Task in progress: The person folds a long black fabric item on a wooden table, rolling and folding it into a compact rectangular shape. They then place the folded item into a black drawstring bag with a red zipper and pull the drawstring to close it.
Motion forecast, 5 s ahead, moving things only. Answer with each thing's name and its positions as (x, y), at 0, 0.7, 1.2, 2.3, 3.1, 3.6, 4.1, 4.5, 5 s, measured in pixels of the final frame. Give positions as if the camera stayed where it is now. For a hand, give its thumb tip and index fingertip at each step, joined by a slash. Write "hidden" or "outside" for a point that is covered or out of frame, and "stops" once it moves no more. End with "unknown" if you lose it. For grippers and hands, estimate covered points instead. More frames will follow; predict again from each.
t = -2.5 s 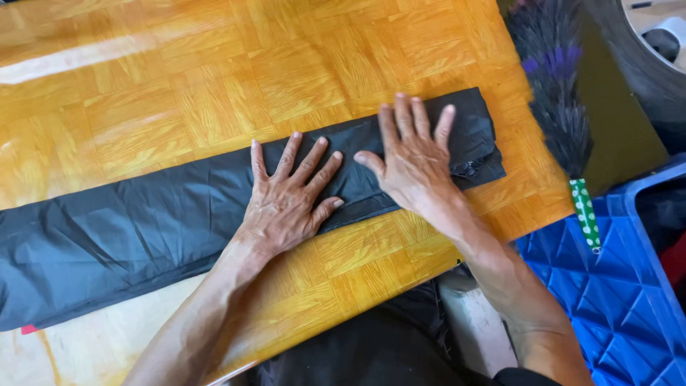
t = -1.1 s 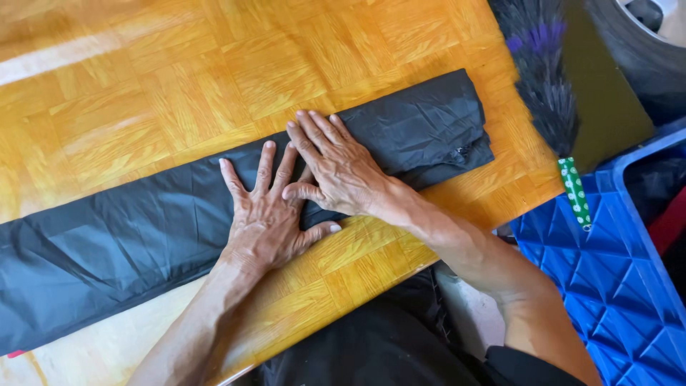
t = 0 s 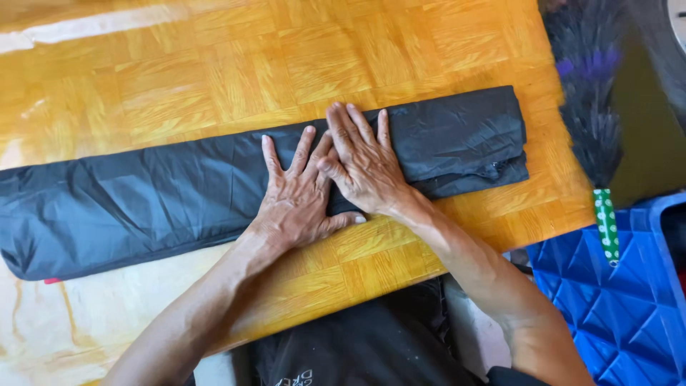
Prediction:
left hand: (363, 222)/(343, 143) (298, 184)/(270, 130) (240, 184)/(206, 138) (233, 252)/(185, 186) (166, 197)/(151, 164) (163, 207)/(111, 168) (130, 196)/(79, 169) (103, 190)/(43, 175) (110, 192)/(90, 160)
right hand: (319, 165)/(329, 111) (290, 164)/(308, 123) (250, 184)/(250, 127) (238, 261)/(178, 165) (163, 226)/(143, 175) (159, 232)/(137, 174) (162, 255)/(133, 172) stops

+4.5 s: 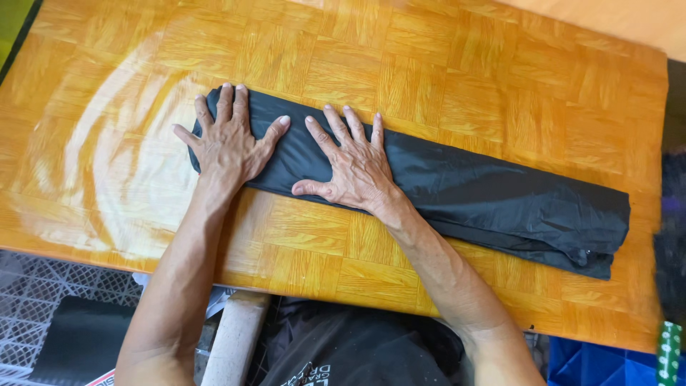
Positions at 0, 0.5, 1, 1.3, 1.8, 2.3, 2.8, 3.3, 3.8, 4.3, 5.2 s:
long folded black fabric: (392, 180) (392, 180) (392, 180) (392, 180) (392, 180) (392, 180) (392, 180) (392, 180) (392, 180) (392, 180) (408, 184)
left hand: (283, 120)/(241, 89) (282, 124)/(280, 94) (293, 121)/(256, 87) (301, 144)/(295, 104) (292, 124)/(280, 95) (293, 126)/(264, 90) (280, 119)/(245, 85) (287, 124)/(285, 102) (279, 119)/(260, 88) (279, 122)/(279, 107) (243, 104)/(230, 107)
right hand: (292, 192)/(307, 119) (294, 191)/(308, 119) (294, 204)/(308, 123) stops

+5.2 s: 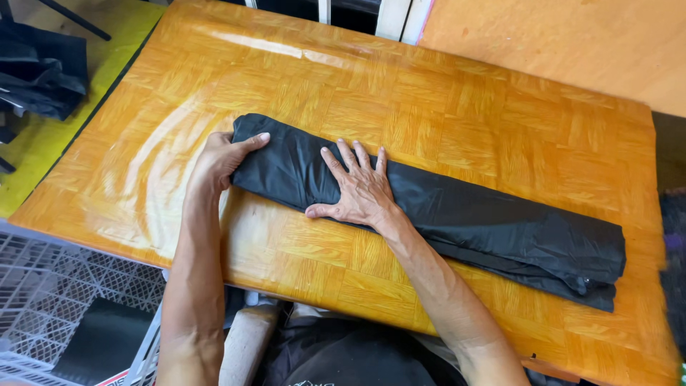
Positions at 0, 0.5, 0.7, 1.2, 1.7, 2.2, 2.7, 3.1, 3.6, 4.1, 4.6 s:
left hand: (271, 134)/(261, 138) (269, 151)/(262, 138) (269, 151)/(258, 135) (341, 179)/(323, 144) (332, 181)/(329, 146) (333, 183)/(329, 146) (438, 222)/(438, 179) (437, 238)/(438, 184) (482, 258)/(484, 207) (473, 262)/(488, 220) (473, 266)/(494, 232)
right hand: (306, 216)/(324, 150) (306, 215)/(323, 150) (305, 214)/(322, 150) (311, 212)/(322, 150) (308, 214)/(331, 146) (387, 236)/(410, 177) (421, 222)/(434, 178) (435, 231)/(470, 191) (470, 226)/(492, 198) (507, 221)/(538, 200) (498, 227)/(527, 195)

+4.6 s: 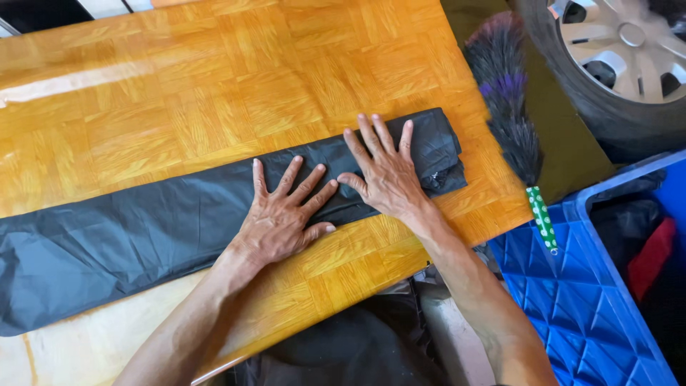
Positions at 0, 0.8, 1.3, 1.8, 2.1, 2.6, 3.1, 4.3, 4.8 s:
long folded black fabric: (241, 209) (241, 209) (241, 209) (241, 209) (241, 209) (241, 209) (229, 206) (200, 218) (200, 218)
left hand: (335, 230)/(337, 184) (191, 215)/(145, 182) (172, 224)/(93, 190) (332, 216)/(324, 169) (363, 180)/(356, 167) (364, 182)/(381, 150) (369, 188)/(379, 159) (339, 151)/(333, 122) (333, 148)/(328, 122)
right hand: (337, 177)/(345, 130) (310, 182)/(312, 139) (307, 191)/(319, 133) (351, 165)/(355, 130) (371, 163)/(374, 129) (446, 206)/(448, 190) (384, 158)/(413, 144) (369, 226)/(353, 155) (320, 190)/(341, 143)

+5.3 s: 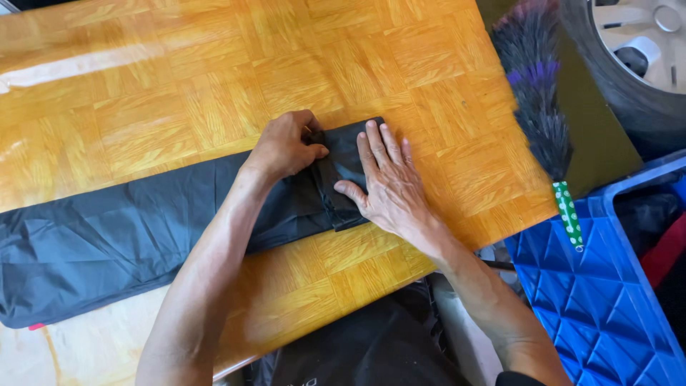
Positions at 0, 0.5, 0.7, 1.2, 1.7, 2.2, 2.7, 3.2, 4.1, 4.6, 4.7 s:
long folded black fabric: (220, 211) (214, 211) (216, 211) (218, 211) (214, 214) (197, 217) stops
left hand: (326, 152)/(322, 134) (324, 154)/(321, 136) (323, 154)/(321, 137) (323, 155)/(321, 139) (323, 153)/(313, 127) (325, 220)/(314, 173) (327, 230)/(319, 194) (322, 231)/(323, 213) (292, 229)/(294, 184) (293, 229)/(300, 194) (293, 230)/(301, 194)
right hand: (335, 187)/(360, 136) (373, 116)/(367, 119) (366, 120)/(366, 121) (343, 109)/(374, 128) (322, 175)/(349, 128) (323, 174)/(348, 128) (326, 167)/(343, 124) (299, 173)/(330, 127) (291, 163)/(319, 110) (313, 166)/(316, 112) (304, 164)/(310, 117)

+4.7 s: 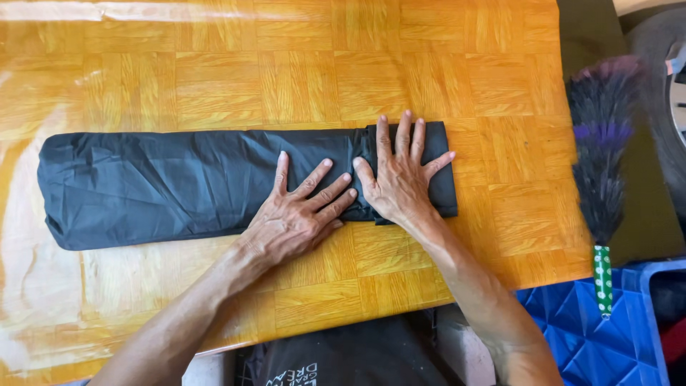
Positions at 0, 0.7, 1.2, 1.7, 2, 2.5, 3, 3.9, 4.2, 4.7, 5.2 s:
black pouch with red zipper: hidden hidden hidden hidden hidden hidden hidden (20, 70) (219, 49) (333, 62) (299, 66)
left hand: (340, 224)/(358, 192) (267, 191)/(208, 137) (265, 199)/(189, 140) (357, 201)/(373, 164) (352, 206)/(366, 173) (52, 81)/(46, 67) outside (102, 72)/(104, 97) (236, 98)/(221, 100) (306, 90)/(329, 70) (371, 171)/(375, 157)
right hand: (363, 162)/(382, 119) (335, 179)/(376, 117) (334, 176)/(375, 117) (362, 180)/(385, 119) (363, 186)/(377, 129) (332, 180)/(365, 133) (335, 180)/(368, 134) (335, 175)/(364, 132) (337, 175)/(368, 130) (343, 172)/(376, 144) (382, 170)/(373, 158)

